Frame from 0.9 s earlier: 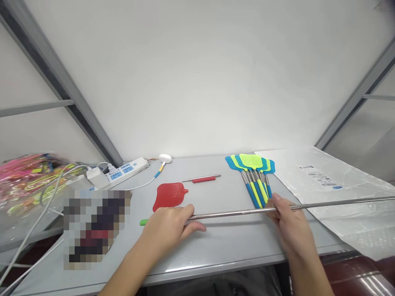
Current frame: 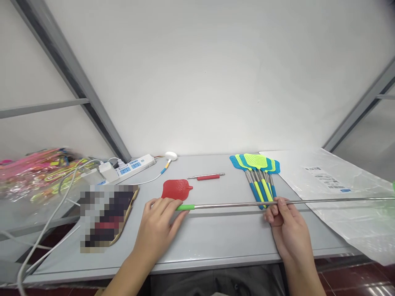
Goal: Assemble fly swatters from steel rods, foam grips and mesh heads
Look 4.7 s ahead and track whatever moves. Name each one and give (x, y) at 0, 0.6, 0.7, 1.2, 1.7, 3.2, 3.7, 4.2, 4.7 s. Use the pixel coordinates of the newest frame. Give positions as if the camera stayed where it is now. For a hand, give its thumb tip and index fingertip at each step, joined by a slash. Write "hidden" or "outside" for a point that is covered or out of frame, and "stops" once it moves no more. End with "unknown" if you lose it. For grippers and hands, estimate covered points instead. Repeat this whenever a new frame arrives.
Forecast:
green telescopic fly swatter: (302, 201) (303, 204) (302, 205) (302, 217) (294, 206) (288, 229) (286, 218) (285, 212) (279, 232)
left hand: (183, 212)/(183, 204) (177, 212)/(181, 208) (179, 213)/(182, 209) (188, 222)/(192, 218) (185, 218)/(188, 215) (195, 226)/(196, 223) (192, 223)/(192, 220) (187, 219)/(189, 217) (197, 227)/(197, 223)
right hand: (280, 199)/(278, 201) (279, 201)/(279, 206) (278, 202)/(276, 206) (244, 213)/(244, 221) (256, 206)/(251, 206) (230, 224)/(232, 228) (252, 217)/(247, 215) (275, 210)/(273, 210) (235, 226)/(238, 230)

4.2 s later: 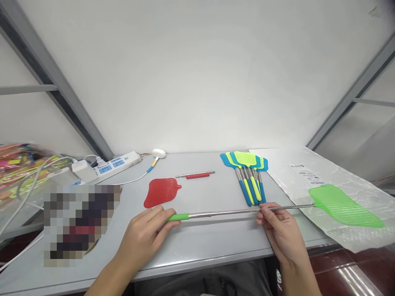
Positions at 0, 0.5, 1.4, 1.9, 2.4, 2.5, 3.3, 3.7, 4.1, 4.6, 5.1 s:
green telescopic fly swatter: (272, 209) (265, 229) (238, 210) (236, 207) (222, 216) (221, 216) (219, 203) (222, 175) (265, 169) (254, 168) (253, 169)
left hand: (173, 222)/(175, 219) (183, 229)/(184, 225) (173, 220)/(176, 217) (170, 218)/(173, 213) (181, 226)/(183, 222) (180, 226)/(182, 221) (186, 226)/(189, 228) (183, 232)/(193, 227) (176, 231)/(185, 227) stops
right hand: (262, 207)/(260, 207) (223, 226)/(226, 230) (260, 203)/(257, 203) (278, 202)/(277, 213) (233, 217)/(237, 240) (235, 215)/(238, 238) (198, 215)/(190, 217) (217, 192)/(212, 197) (265, 174)/(262, 177) (256, 171)/(253, 175) (255, 173)/(253, 172)

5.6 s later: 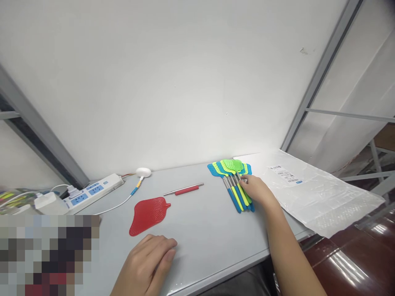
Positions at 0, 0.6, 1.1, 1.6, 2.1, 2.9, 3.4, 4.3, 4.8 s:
steel rod: (183, 189) (183, 189) (181, 200) (193, 217) (206, 194) (215, 184) (221, 176) (178, 182) (170, 181)
red foam grip: (187, 191) (187, 191) (184, 203) (188, 217) (192, 214) (193, 201) (193, 202) (179, 194) (173, 192)
left hand: (170, 254)/(177, 249) (173, 240)/(174, 224) (173, 245)/(171, 230) (186, 236)/(183, 223) (188, 210)/(188, 192) (203, 198)/(195, 208) (201, 200)/(194, 209) (190, 186)/(185, 196) (182, 183)/(178, 195)
right hand: (241, 180)/(240, 179) (204, 184)/(205, 179) (185, 203)/(191, 203) (186, 214)/(195, 216) (200, 183)/(207, 194) unknown

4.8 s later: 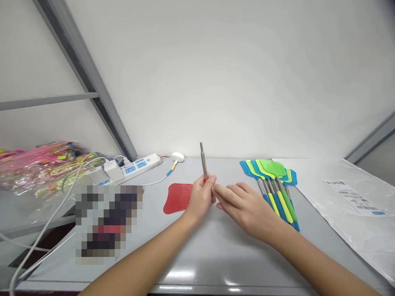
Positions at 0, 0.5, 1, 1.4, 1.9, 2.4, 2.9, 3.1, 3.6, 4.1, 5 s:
steel rod: (205, 170) (217, 180) (219, 180) (232, 191) (248, 198) (252, 191) (227, 178) (225, 177) (223, 181) (221, 187) (243, 175)
red foam grip: (206, 183) (213, 188) (214, 190) (222, 197) (229, 203) (244, 204) (223, 190) (222, 189) (222, 189) (222, 193) (231, 188)
left hand: (216, 175)/(211, 187) (221, 180)/(218, 194) (221, 183)/(220, 196) (229, 198)/(225, 203) (239, 204)/(237, 205) (247, 217)/(242, 217) (227, 191)/(225, 196) (226, 191)/(223, 196) (225, 190)/(226, 193) (225, 194)/(227, 195) (234, 203)/(221, 204)
right hand: (225, 204)/(214, 198) (247, 195)/(257, 208) unknown

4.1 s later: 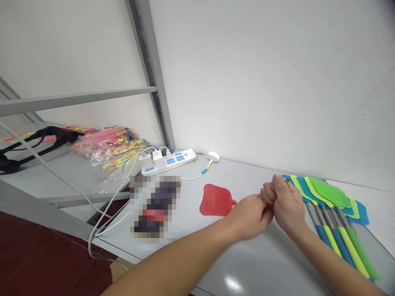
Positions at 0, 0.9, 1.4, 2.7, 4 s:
steel rod: (272, 204) (306, 197) (313, 194) (262, 211) (264, 210)
red foam grip: (268, 209) (285, 208) (293, 208) (273, 215) (276, 214)
left hand: (274, 212)/(275, 212) (285, 226)/(264, 219) (288, 225)/(272, 228) (239, 182)/(230, 191) (239, 173)/(226, 182)
right hand: (273, 175)/(279, 197) (324, 168)/(328, 192) (296, 194)/(283, 194) (270, 213)/(271, 221) (267, 212)/(274, 222)

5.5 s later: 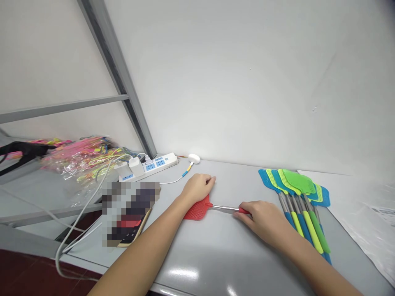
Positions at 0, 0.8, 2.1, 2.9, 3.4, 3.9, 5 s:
red mesh swatter head: (198, 209) (199, 208) (211, 168) (214, 165) (216, 167) (223, 173) (220, 168)
steel rod: (236, 210) (230, 212) (240, 192) (238, 206) (236, 206) (242, 217) (239, 202)
red foam grip: (246, 211) hidden hidden (256, 235) (252, 233) (256, 247) (260, 242)
left hand: (215, 178)/(207, 189) (216, 177)/(210, 188) (209, 165)/(212, 163) (224, 175)/(231, 182) (225, 178)/(236, 191) (236, 186)/(240, 194) (232, 181)/(237, 188)
right hand: (237, 211)/(247, 220) (233, 213)/(237, 220) (242, 195)/(244, 204) (235, 197)/(235, 211) (235, 197)/(231, 212) (235, 197)/(229, 211) (235, 195)/(235, 207)

